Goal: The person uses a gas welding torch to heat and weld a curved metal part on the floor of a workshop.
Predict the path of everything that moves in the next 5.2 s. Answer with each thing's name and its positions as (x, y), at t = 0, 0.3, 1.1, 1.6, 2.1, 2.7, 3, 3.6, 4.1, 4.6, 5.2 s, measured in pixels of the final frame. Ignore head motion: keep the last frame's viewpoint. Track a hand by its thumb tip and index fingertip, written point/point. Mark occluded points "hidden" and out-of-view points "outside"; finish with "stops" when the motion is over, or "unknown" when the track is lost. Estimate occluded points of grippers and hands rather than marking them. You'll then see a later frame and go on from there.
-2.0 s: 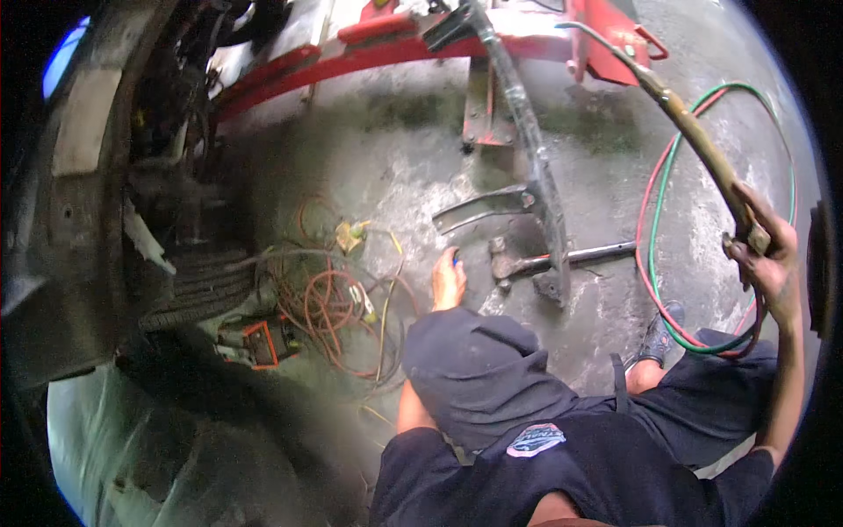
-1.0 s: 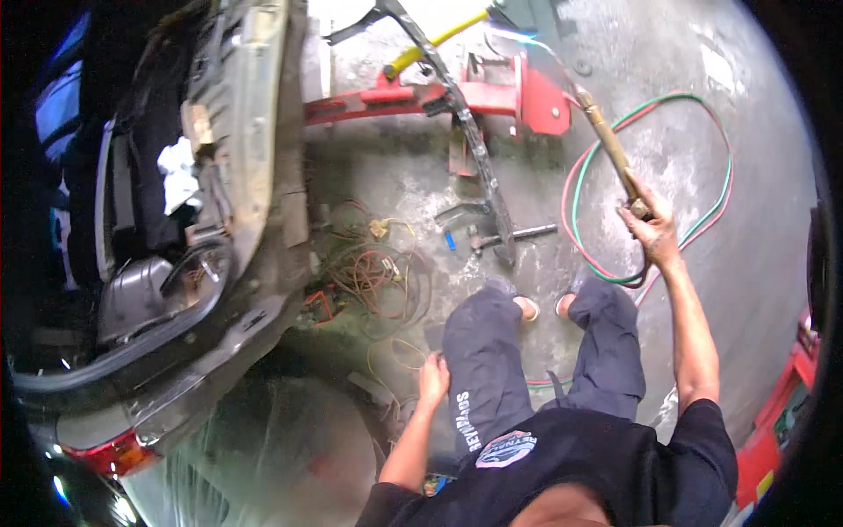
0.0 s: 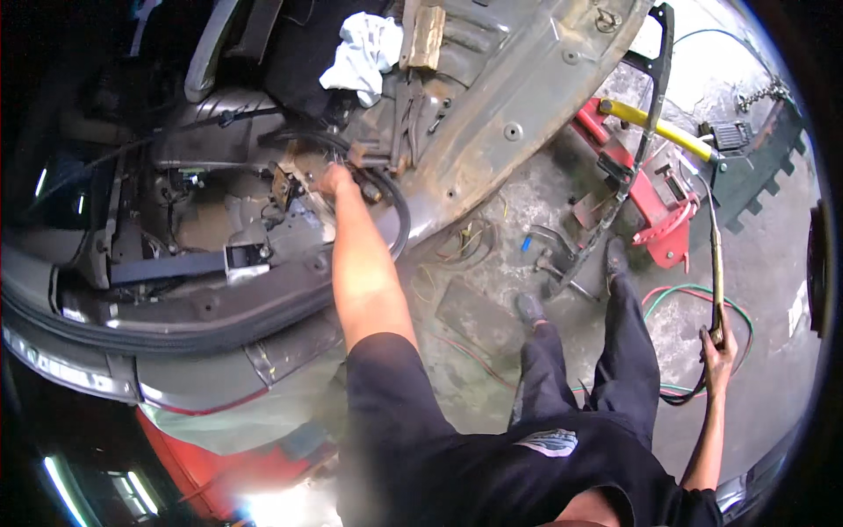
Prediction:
brass gas welding torch with hoses: (718, 263) (717, 256) (708, 346) (671, 405) (661, 423) (662, 434) (658, 439) (659, 421) (639, 344) (621, 311) (613, 309)
thin bent filler wire: hidden hidden hidden (477, 380) (482, 397) (488, 416) (490, 425) hidden hidden hidden (523, 263)
left hand: (330, 164)/(321, 175) (303, 154)/(295, 157) (493, 362)/(501, 341) (472, 419)/(474, 411) (492, 413)/(496, 394) (517, 453)/(536, 438) (511, 452)/(513, 449) (462, 408)/(472, 399) (498, 311)/(486, 320) (536, 265)/(531, 265) (517, 246)/(526, 251)
right hand: (705, 335)/(719, 310) (710, 323)/(723, 295) (672, 394)/(697, 377) (629, 447)/(656, 435) (623, 451)/(646, 443) (622, 456)/(644, 450) (620, 456)/(641, 452) (618, 441)/(642, 439) (611, 380)/(629, 366) (606, 348)/(620, 330) (599, 345)/(617, 329)

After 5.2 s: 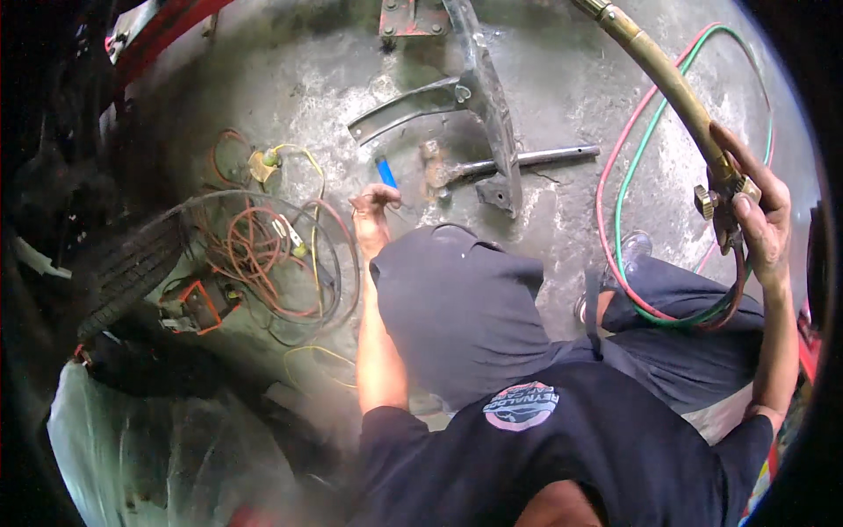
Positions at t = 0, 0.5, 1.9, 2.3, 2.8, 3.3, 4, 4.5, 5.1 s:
brass gas welding torch with hoses: (663, 76) (654, 85) (601, 149) (598, 145) (595, 146) (591, 141) (593, 138) stops
thin bent filler wire: (399, 213) (407, 211) (427, 192) (423, 159) (438, 153) (448, 156) (449, 157) (458, 155) (454, 153)
left hand: (354, 193)/(387, 189) (373, 166)/(397, 186) (412, 223)/(412, 218) (408, 187)/(406, 184) (417, 191)/(419, 190) (429, 190)/(432, 188) (426, 189)/(427, 187) (438, 184)/(438, 183) (433, 192)/(432, 186)
right hand: (737, 197)/(712, 127) (735, 227)/(717, 152) (672, 254)/(659, 197) (668, 240)/(652, 187) (671, 244)/(655, 189) (668, 243)/(652, 185) (671, 241)/(657, 181) (675, 239)/(659, 177) (678, 238)/(664, 176)

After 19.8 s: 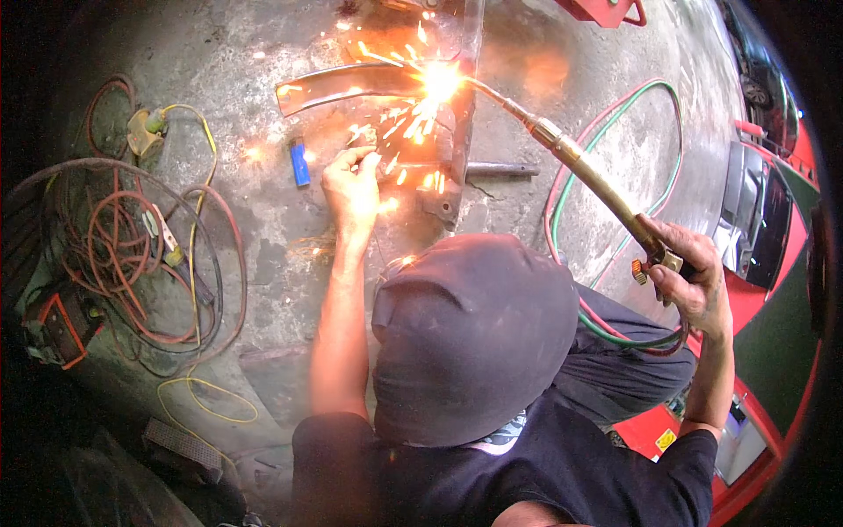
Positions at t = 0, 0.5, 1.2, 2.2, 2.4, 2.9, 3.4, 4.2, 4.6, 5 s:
left hand: (373, 157)/(373, 152) (372, 154)/(372, 148) (377, 155)/(375, 148) (375, 154)/(374, 147) (375, 154)/(373, 146) (377, 153)/(376, 148) (375, 152)/(374, 145) (370, 154)/(372, 149) (357, 176)/(361, 168) (371, 171)/(372, 165)
right hand: (653, 275)/(642, 218) (654, 275)/(643, 218) (653, 277)/(643, 220) (652, 276)/(641, 221) (653, 276)/(641, 221) (651, 275)/(642, 220) (651, 276)/(641, 221) (660, 277)/(648, 219) (669, 285)/(656, 222) (658, 277)/(645, 222)

